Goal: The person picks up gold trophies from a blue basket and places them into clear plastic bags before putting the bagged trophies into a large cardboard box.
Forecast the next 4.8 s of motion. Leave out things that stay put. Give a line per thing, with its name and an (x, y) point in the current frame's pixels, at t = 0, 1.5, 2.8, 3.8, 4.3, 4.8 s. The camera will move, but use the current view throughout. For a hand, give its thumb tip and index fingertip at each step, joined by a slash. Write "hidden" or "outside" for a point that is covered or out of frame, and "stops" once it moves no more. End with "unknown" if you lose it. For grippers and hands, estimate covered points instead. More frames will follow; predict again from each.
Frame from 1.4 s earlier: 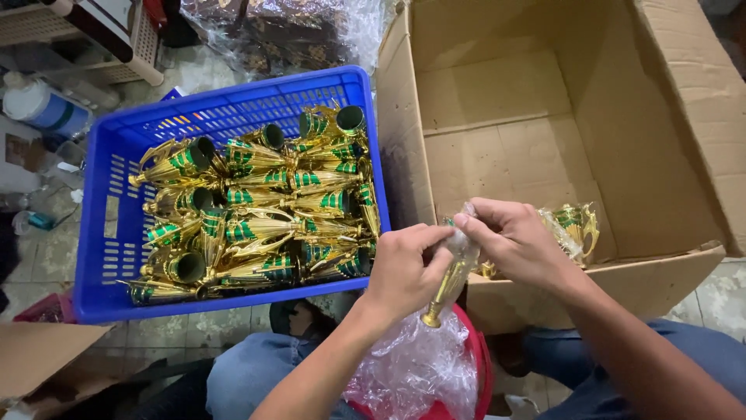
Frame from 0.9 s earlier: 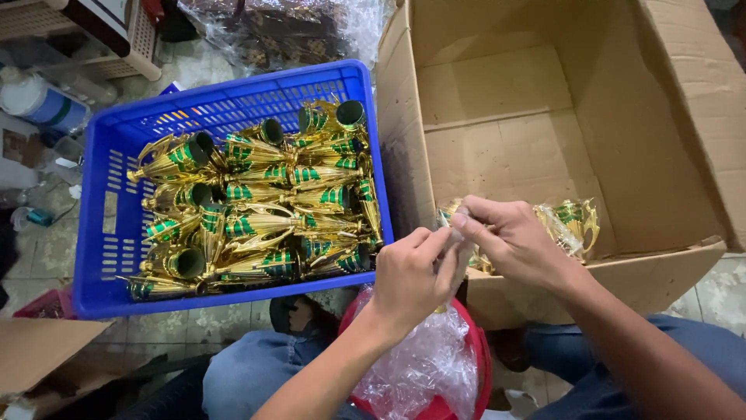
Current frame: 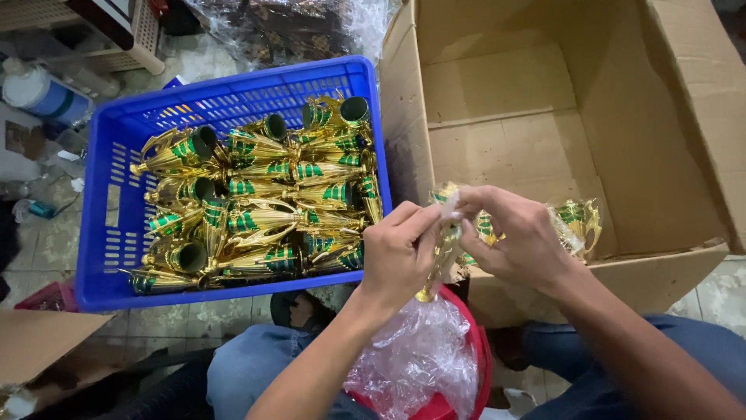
gold trophy in clear bag: (441, 250) (438, 252) (444, 256) (433, 245) (463, 222) (448, 231)
left hand: (442, 214)/(449, 218) (440, 220)/(437, 228) (449, 208)/(444, 218) (422, 194)/(419, 206) (431, 200)/(435, 216) (436, 198)/(440, 221)
right hand: (464, 219)/(454, 200) (452, 214)/(439, 210) (456, 231)/(456, 220) (469, 218)/(472, 238) (504, 179)/(491, 201) (465, 210)/(467, 214)

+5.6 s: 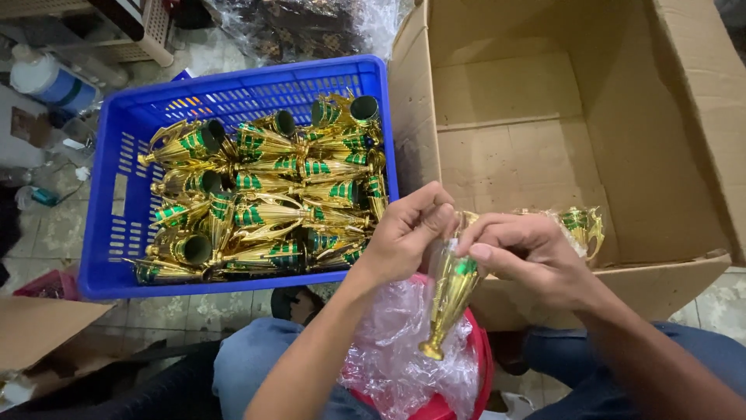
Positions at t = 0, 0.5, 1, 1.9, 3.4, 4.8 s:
gold trophy in clear bag: (455, 283) (466, 256) (473, 239) (470, 247) (462, 233) (460, 256)
left hand: (451, 203)/(453, 227) (452, 211)/(454, 229) (477, 232)/(459, 237) (455, 227)/(458, 219) (462, 218)/(462, 222) (462, 223)/(452, 227)
right hand: (473, 249)/(491, 281) (483, 237)/(484, 259) (464, 234)/(465, 236) (460, 241)/(466, 245) (463, 230)/(475, 218) (466, 231)/(466, 229)

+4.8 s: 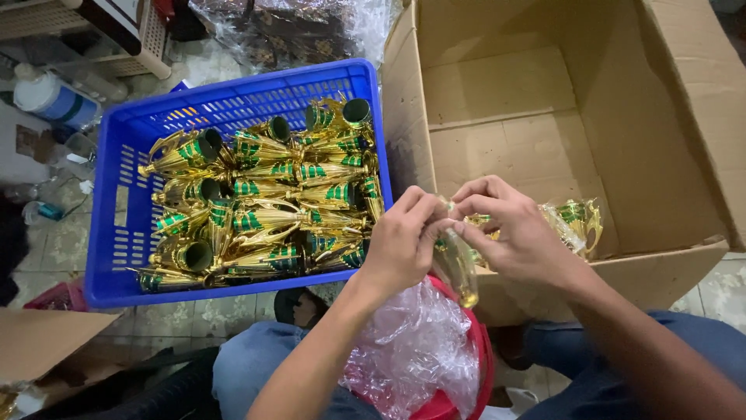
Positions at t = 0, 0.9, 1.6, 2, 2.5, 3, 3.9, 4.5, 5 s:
gold trophy in clear bag: (452, 251) (456, 248) (428, 224) (436, 210) (454, 228) (449, 219) (459, 230) (566, 122) (532, 197)
left hand: (452, 219)/(443, 223) (445, 214)/(441, 220) (417, 191)/(416, 203) (405, 183)/(409, 198) (423, 195)/(419, 191) (471, 245)/(447, 207) (460, 250)/(453, 212) (410, 205)/(402, 189) (422, 219)/(415, 202)
right hand: (458, 226)/(457, 224) (456, 215)/(454, 215) (453, 213)/(450, 217) (450, 222)/(481, 147) (471, 207)/(472, 168) (470, 214)/(467, 185) (479, 239)/(475, 195) (591, 141)/(598, 91) (540, 192)/(548, 190)

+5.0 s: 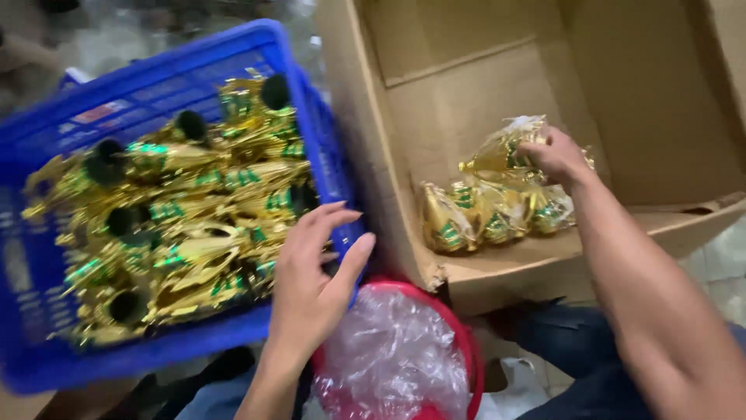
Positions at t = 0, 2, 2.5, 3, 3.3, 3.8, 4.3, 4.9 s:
gold trophy in clear bag: (513, 152) (588, 210) stops
clear plastic bag: hidden hidden hidden hidden hidden (370, 345) (360, 343) (384, 307)
right hand: (521, 151)/(530, 146) (577, 185)/(577, 192) (570, 193)/(576, 197) (539, 181)/(532, 169) (457, 244)/(442, 214) (420, 352)/(415, 335) (389, 349)/(384, 338) (434, 244)/(429, 236)

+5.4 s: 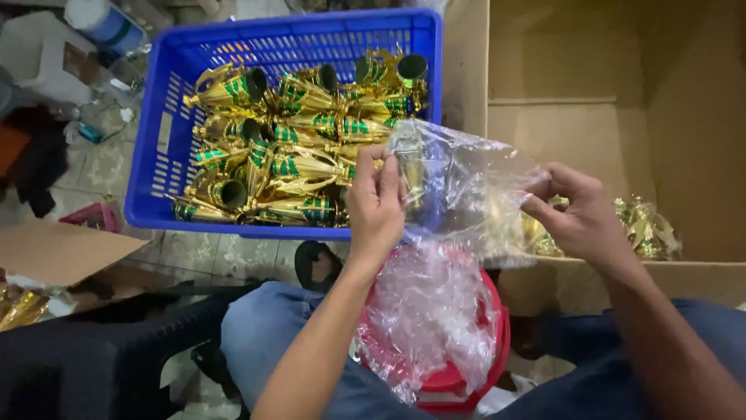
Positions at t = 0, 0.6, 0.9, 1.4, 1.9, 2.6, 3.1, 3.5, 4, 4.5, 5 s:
clear plastic bag: (464, 192) (479, 193) (484, 198) (487, 186) (509, 205) (505, 228) (457, 213) (470, 219) (513, 221) (485, 192) (478, 213)
left hand: (394, 162)/(397, 161) (514, 224)/(473, 201) (512, 233)/(491, 213) (457, 193)/(453, 187) (547, 271)/(533, 254) (451, 173)/(453, 187) (389, 141)/(394, 157) (401, 145)/(406, 156) (440, 172)/(441, 181) (401, 143)/(410, 163) (419, 150)/(417, 171)
right hand: (519, 201)/(521, 191) (536, 170)/(544, 222) (511, 181)/(539, 235) (531, 190)/(562, 172) (506, 251)/(502, 206) (498, 253)/(500, 225) (496, 301)/(525, 185) (511, 238)/(518, 235) (554, 233)/(516, 225) (533, 244)/(531, 176) (546, 197)/(550, 184)

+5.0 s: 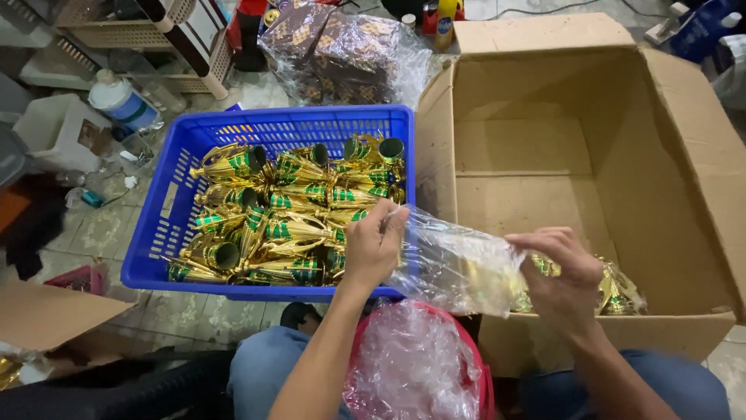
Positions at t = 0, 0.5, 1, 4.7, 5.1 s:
clear plastic bag: (457, 261) (450, 246) (460, 259) (516, 293) (529, 334)
gold trophy with green band: hidden hidden hidden (500, 204) (504, 255)
left hand: (406, 206)/(404, 224) (391, 203)/(393, 220) (409, 215)/(387, 197) (474, 285)/(474, 275) (495, 312)/(493, 304)
right hand: (515, 248)/(516, 238) (541, 262)/(494, 249) (507, 251)/(499, 253) (560, 191)/(531, 162) (549, 254)/(531, 219)

